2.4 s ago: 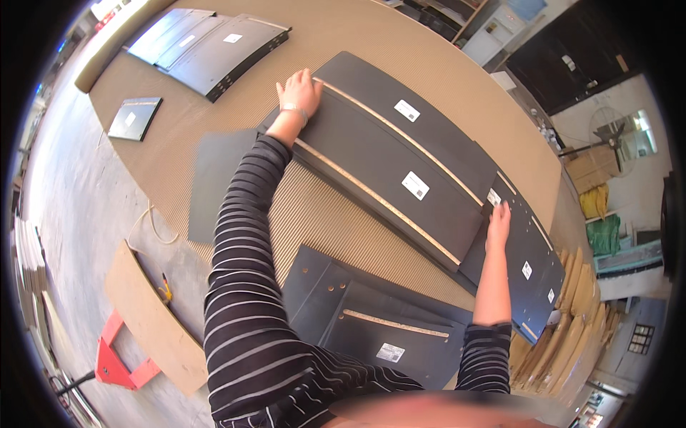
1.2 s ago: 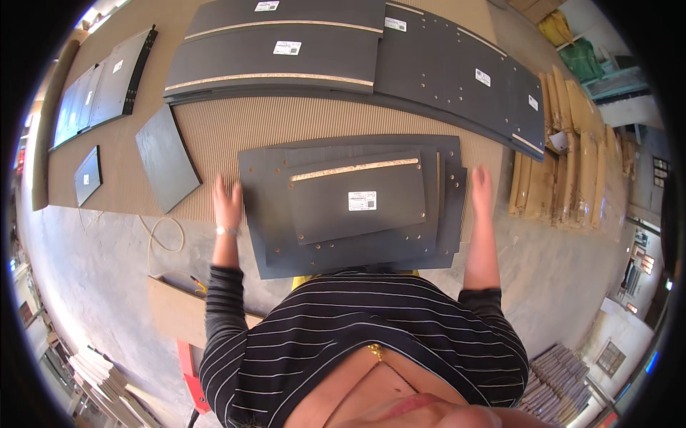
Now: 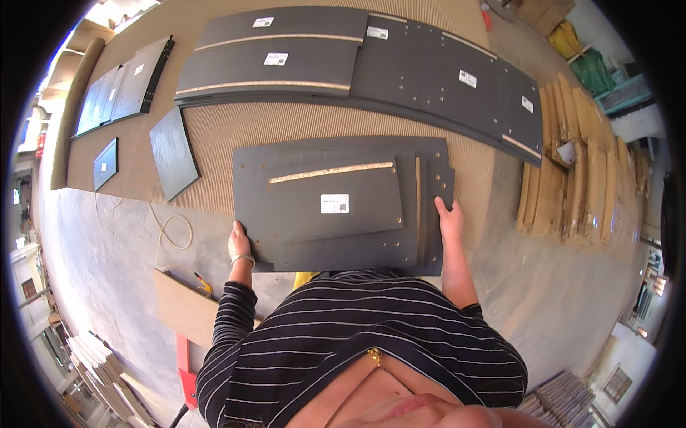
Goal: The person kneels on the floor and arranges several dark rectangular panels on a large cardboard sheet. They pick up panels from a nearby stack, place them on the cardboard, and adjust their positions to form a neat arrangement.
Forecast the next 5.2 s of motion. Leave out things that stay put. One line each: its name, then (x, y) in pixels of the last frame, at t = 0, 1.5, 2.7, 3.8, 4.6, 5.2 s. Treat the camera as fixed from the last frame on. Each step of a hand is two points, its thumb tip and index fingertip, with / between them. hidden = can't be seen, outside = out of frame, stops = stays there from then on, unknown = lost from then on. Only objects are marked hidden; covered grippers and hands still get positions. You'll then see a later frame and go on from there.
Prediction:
small dark panel with wood strip and label: (336, 202) (462, 56) (459, 47) (463, 38) (470, 54) (481, 88)
medium dark panel with drilled holes: (359, 244) (473, 89) (463, 80) (466, 73) (459, 89) (472, 129)
medium dark panel with wood strip on its short edge: (423, 214) (476, 110) (465, 102) (467, 93) (456, 109) (470, 151)
large dark panel: (254, 203) (452, 118) (454, 111) (499, 100) (499, 100) (434, 77)
large dark panel: (449, 193) hidden (451, 67) stops
left hand: (235, 221)/(244, 225) (397, 73)/(375, 54) (441, 120)/(444, 136) (429, 110)/(423, 111) (427, 54)/(397, 45) (409, 60)/(371, 51)
right hand: (436, 199)/(445, 197) (520, 64)/(527, 53) (525, 115)/(531, 115) (527, 116)/(526, 113) (498, 107)/(516, 105) (515, 136)/(531, 137)

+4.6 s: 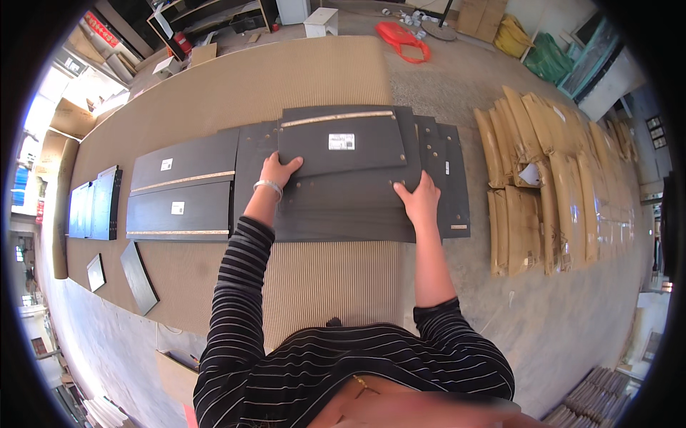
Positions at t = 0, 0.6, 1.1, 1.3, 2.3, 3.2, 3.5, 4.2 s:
small dark panel with wood strip and label: (342, 142) (367, 176) (360, 225) (361, 222) (196, 186) (181, 187) (177, 185) (212, 216)
medium dark panel with drilled holes: (345, 184) (372, 221) (369, 271) (373, 264) (218, 219) (200, 221) (195, 218) (251, 242)
medium dark panel with wood strip on its short edge: (345, 209) (372, 246) (371, 295) (376, 291) (218, 240) (199, 241) (198, 239) (272, 247)
large dark panel: (332, 225) (276, 214) (269, 244) (271, 258) (145, 214) (151, 206) (143, 202) (174, 193)
left hand: (300, 159)/(276, 154) (284, 173)/(253, 170) (254, 234)/(245, 236) (250, 237)/(248, 245) (142, 203)/(149, 212) (145, 209)/(144, 213) (147, 199)/(142, 197) (205, 259)/(199, 256)
right hand: (397, 187)/(425, 171) (424, 215)/(452, 202) (426, 254)/(434, 246) (428, 253)/(434, 241) (246, 205)/(266, 199) (229, 207)/(247, 191) (226, 203)/(249, 188) (298, 245)/(306, 241)

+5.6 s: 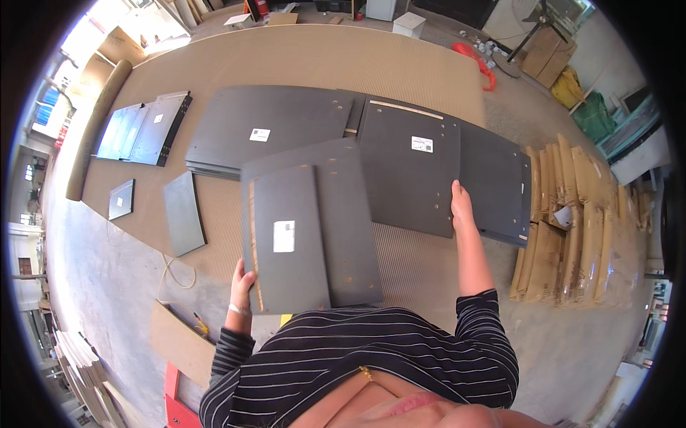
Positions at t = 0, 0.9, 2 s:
small dark panel with wood strip and label: (287, 238) (249, 240) (475, 239)
medium dark panel with drilled holes: (345, 225) (299, 216) (504, 226)
medium dark panel with wood strip on its short edge: (407, 168) (387, 156) (388, 160)
left hand: (252, 273)/(253, 258) (229, 282)/(232, 267) (445, 245)/(436, 231)
right hand: (457, 181)/(448, 185) (406, 217)/(419, 184) (518, 246)/(512, 249)

